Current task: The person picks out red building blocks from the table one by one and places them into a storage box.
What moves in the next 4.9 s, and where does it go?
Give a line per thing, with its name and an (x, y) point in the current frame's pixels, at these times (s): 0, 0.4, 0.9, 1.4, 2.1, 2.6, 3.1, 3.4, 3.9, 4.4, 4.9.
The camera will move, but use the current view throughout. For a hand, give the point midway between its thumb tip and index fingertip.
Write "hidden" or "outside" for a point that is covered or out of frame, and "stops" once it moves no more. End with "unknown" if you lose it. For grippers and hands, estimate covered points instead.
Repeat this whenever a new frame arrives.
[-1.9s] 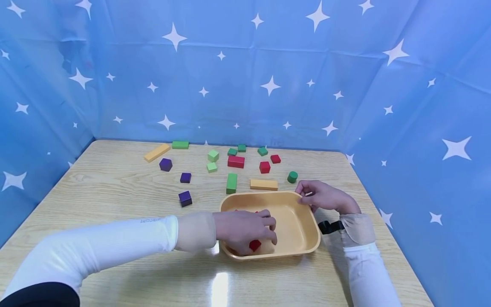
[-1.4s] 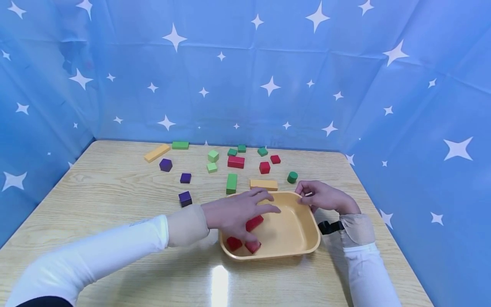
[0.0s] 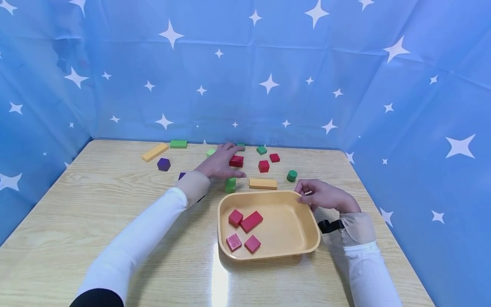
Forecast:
long red rectangular block: (236, 161) (236, 161) (238, 162) (237, 161) (237, 155) (242, 157) (258, 169) (269, 182) (281, 205) (279, 216) (277, 217)
left hand: (251, 162) (252, 166) (248, 165) (245, 163) (245, 159) (252, 162) (268, 175) (280, 189) (290, 211) (288, 222) (287, 225)

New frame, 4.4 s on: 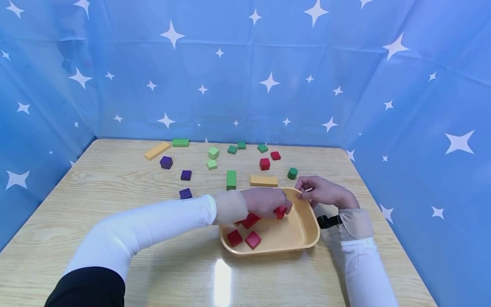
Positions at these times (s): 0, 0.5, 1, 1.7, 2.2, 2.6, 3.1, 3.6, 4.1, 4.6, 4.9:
left hand: (288, 219) (288, 221) (297, 211) (263, 173) (247, 175) (239, 190) (233, 196) stops
right hand: (304, 197) (304, 197) (304, 197) (304, 197) (304, 198) (304, 198) (304, 198) (304, 197) (302, 168) (293, 157) (286, 156)

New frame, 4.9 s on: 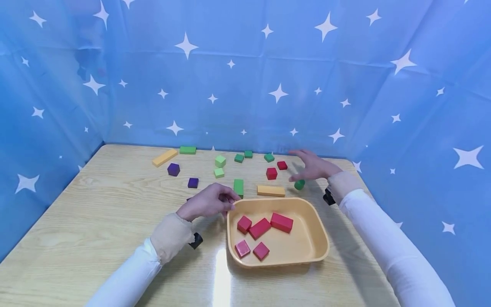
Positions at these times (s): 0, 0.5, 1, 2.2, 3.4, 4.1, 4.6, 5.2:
red square block: (282, 165) (282, 165) (282, 165) (287, 167) (278, 214) (279, 245) (282, 249) (283, 249)
right hand: (294, 165) (284, 165) (286, 169) (290, 170) (282, 223) (286, 254) (288, 259) (284, 250)

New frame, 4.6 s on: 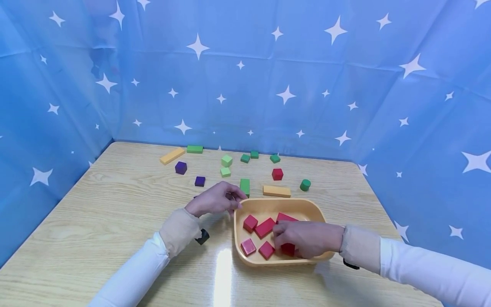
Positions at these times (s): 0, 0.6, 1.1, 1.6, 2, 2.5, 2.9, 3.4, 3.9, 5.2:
red cube block: (278, 174) (278, 174) (278, 174) (278, 174) (278, 174) (278, 174) (278, 173) (280, 171) (284, 170) (300, 220)
right hand: (293, 259) (290, 249) (286, 216) (281, 182) (278, 172) (278, 176) (279, 180) (282, 177) (286, 175) (302, 229)

